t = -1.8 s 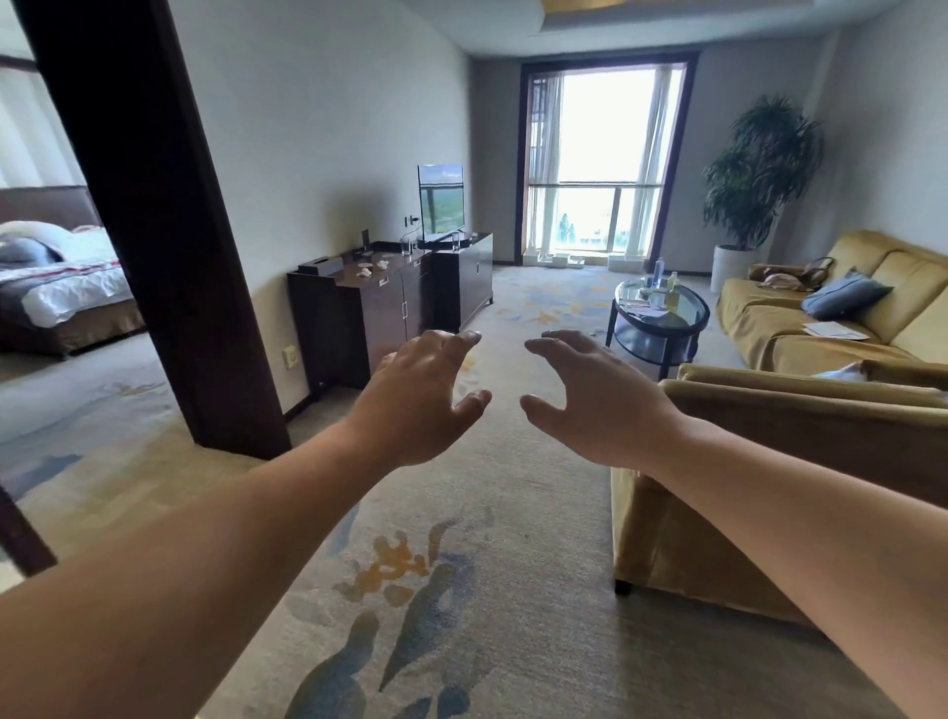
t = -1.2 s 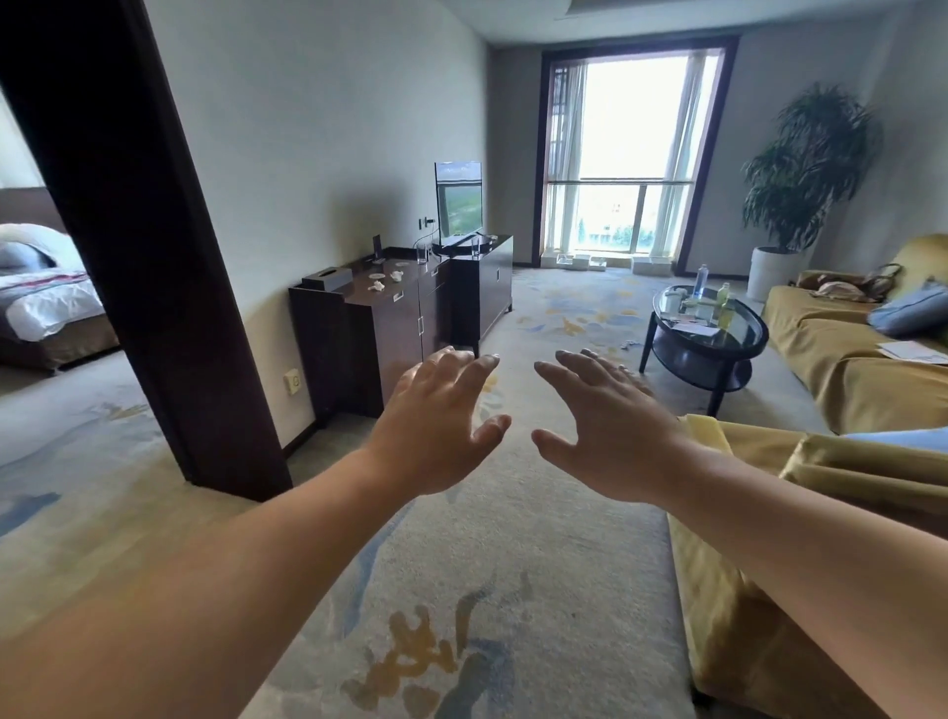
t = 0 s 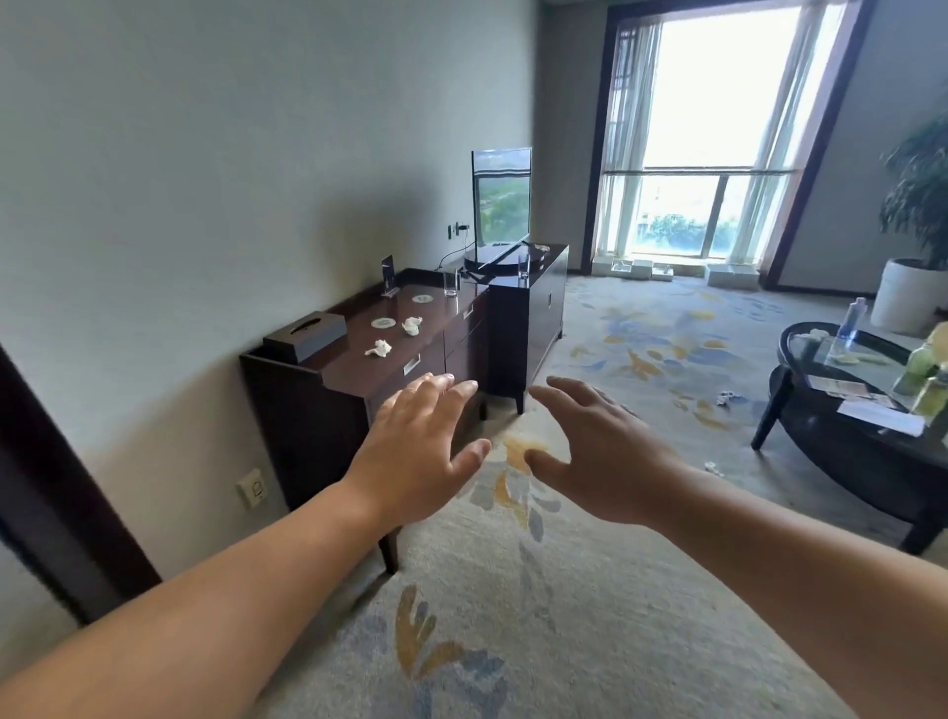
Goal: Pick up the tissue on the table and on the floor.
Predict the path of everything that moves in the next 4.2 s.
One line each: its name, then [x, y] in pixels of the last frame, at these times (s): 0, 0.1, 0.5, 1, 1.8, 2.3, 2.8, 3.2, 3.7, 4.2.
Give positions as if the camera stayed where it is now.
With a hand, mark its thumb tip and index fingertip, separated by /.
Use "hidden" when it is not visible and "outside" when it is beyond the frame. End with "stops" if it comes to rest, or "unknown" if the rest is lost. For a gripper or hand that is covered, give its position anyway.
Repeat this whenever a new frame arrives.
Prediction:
crumpled white tissue: [379, 348] [379, 348] [379, 348] [379, 348] [379, 348] [385, 330] [392, 323] [405, 299] hidden hidden
crumpled white tissue: [412, 325] [412, 325] [412, 325] [412, 325] [412, 325] [409, 324] [412, 335] [418, 296] [476, 272] [555, 265]
left hand: [485, 436]/[473, 376] [473, 402]/[463, 353] [463, 305]/[452, 280] [425, 271]/[418, 254] [394, 331]/[387, 324] [380, 326]/[383, 325] [389, 320]/[390, 320] [401, 294]/[404, 298] [456, 270]/[458, 270] [528, 260]/[534, 260]
right hand: [520, 448]/[527, 373] [503, 410]/[511, 351] [475, 304]/[478, 275] [429, 268]/[430, 251] [408, 296]/[404, 290] [405, 314]/[401, 307] [411, 325]/[410, 327] [418, 289]/[412, 290] [470, 265]/[472, 269] [556, 257]/[549, 256]

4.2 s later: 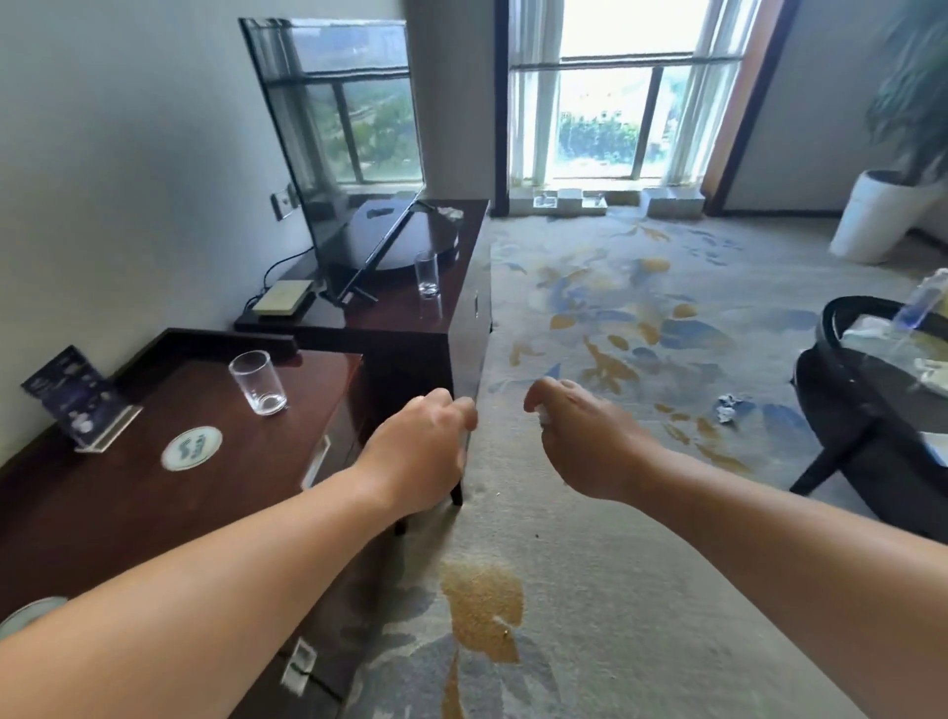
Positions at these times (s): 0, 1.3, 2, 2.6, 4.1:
crumpled white tissue: [542, 418] hidden [921, 283] outside [799, 529]
left hand: [455, 429]/[476, 416] [600, 255]/[619, 254] [868, 252]/[891, 258] outside [801, 493]/[810, 500]
right hand: [552, 415]/[524, 401] [655, 266]/[634, 254] [932, 265]/[915, 258] outside [809, 522]/[801, 514]

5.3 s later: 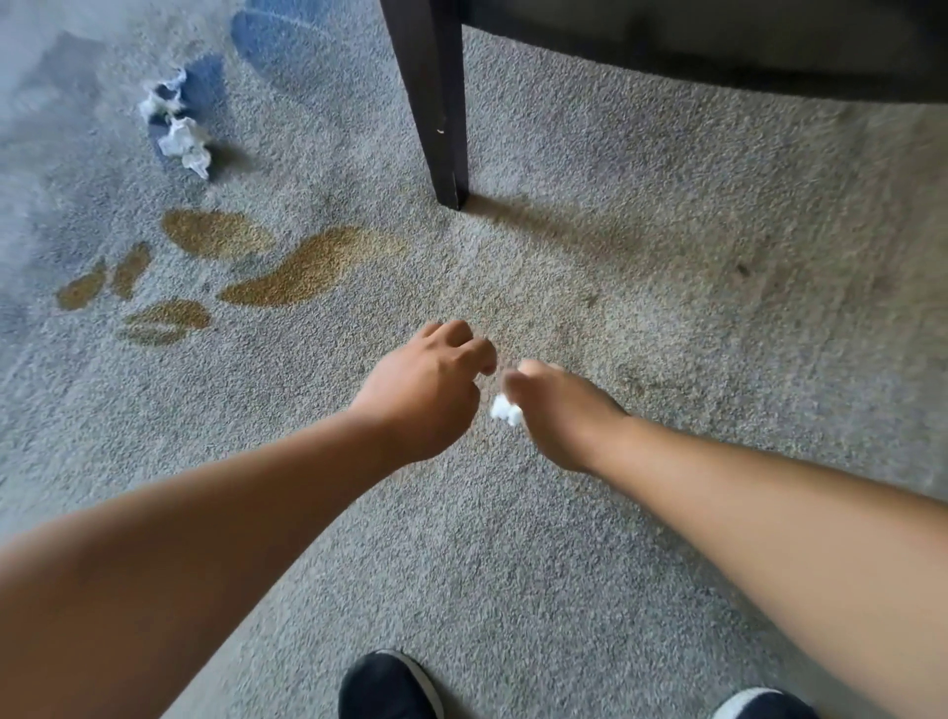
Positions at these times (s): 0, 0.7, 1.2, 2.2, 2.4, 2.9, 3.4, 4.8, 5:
crumpled white tissue: [187, 145] [187, 145] [187, 145] [187, 145] [187, 145] [187, 145] [187, 145] [145, 59] [135, 51]

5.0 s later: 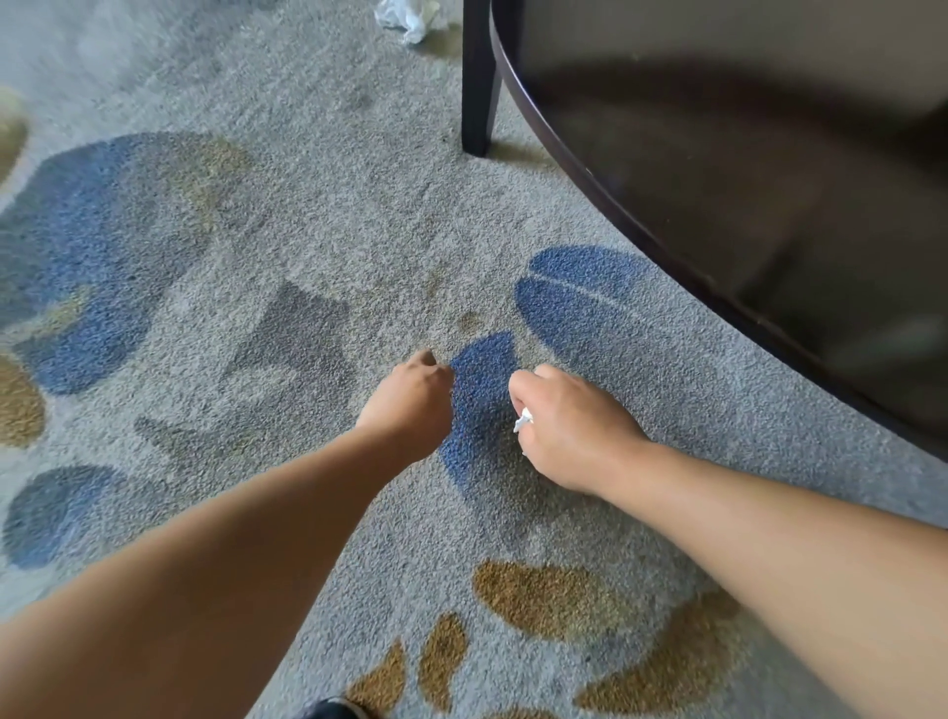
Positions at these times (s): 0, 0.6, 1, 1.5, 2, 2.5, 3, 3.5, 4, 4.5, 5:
crumpled white tissue: [523, 421] [563, 355] hidden hidden hidden hidden hidden hidden hidden hidden hidden
left hand: [432, 385]/[440, 396] [337, 218]/[408, 207] unknown
right hand: [522, 410]/[526, 410] [640, 303]/[605, 266] unknown

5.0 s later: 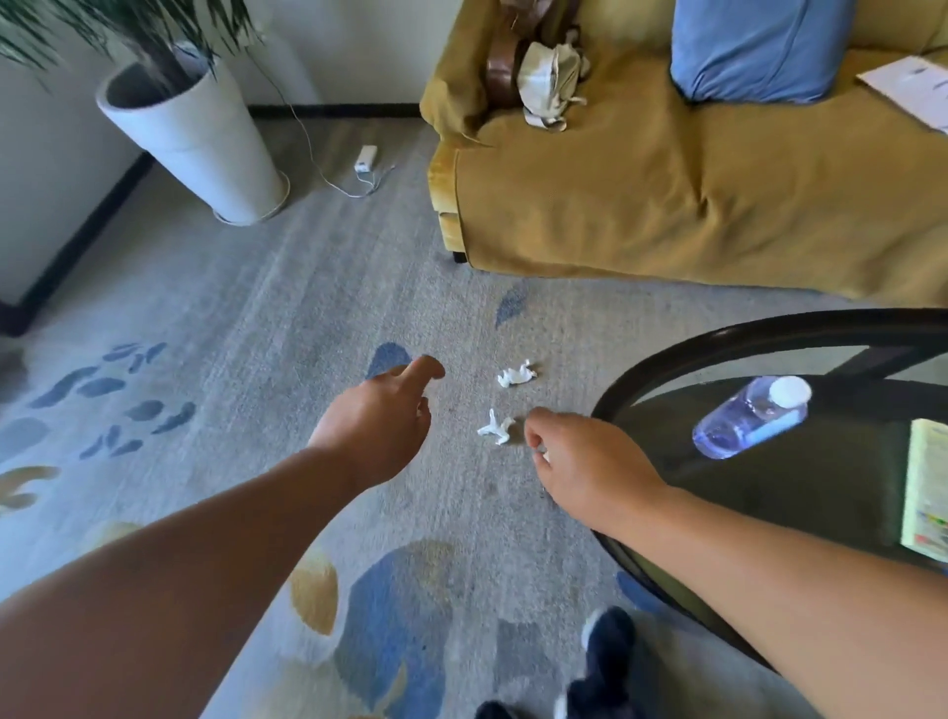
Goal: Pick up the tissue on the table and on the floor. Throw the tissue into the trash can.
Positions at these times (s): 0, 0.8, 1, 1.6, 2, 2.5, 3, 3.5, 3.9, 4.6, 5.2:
crumpled white tissue: [515, 375] [515, 375] [515, 375] [515, 375] [525, 369] hidden hidden hidden [528, 326] [592, 135] [569, 36]
crumpled white tissue: [496, 428] [496, 428] [496, 428] [496, 428] [496, 428] [496, 428] [489, 426] [506, 405] [524, 372] [621, 193] [555, 84]
left hand: [426, 392]/[442, 367] [472, 268]/[488, 263] [476, 268]/[492, 265] [493, 344]/[514, 339] [507, 378]/[531, 372] [520, 375]/[521, 374] [517, 375]/[512, 374] [522, 364]/[517, 363] [528, 324]/[534, 325] [597, 138]/[593, 143] [591, 54]/[574, 57]
right hand: [538, 447]/[540, 448] [520, 304]/[510, 292] [505, 303]/[501, 289] [505, 376]/[505, 363] [515, 395]/[515, 386] [514, 399]/[518, 393] [484, 426]/[501, 416] [514, 411]/[510, 404] [511, 368]/[514, 352] [629, 211]/[623, 196] [557, 47]/[551, 67]

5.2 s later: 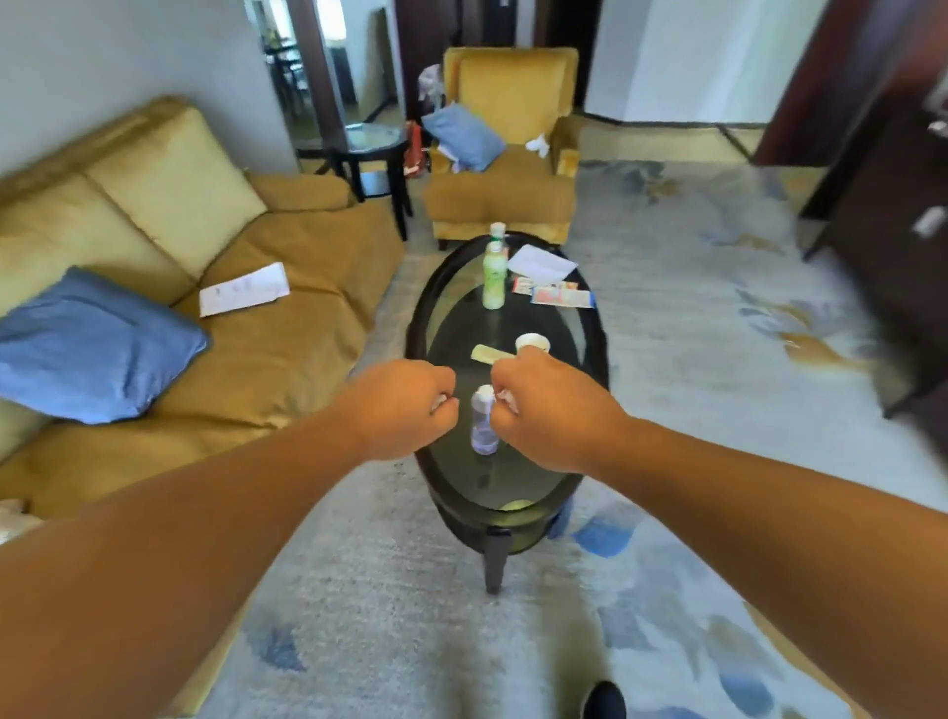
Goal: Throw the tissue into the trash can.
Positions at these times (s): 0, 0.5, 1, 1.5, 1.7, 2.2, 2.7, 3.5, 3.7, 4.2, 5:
crumpled white tissue: [440, 400] outside hidden hidden hidden hidden hidden hidden hidden hidden hidden
crumpled white tissue: [507, 399] outside hidden hidden hidden hidden hidden outside outside hidden hidden
left hand: [456, 393]/[437, 404] outside unknown
right hand: [489, 395]/[504, 397] outside unknown

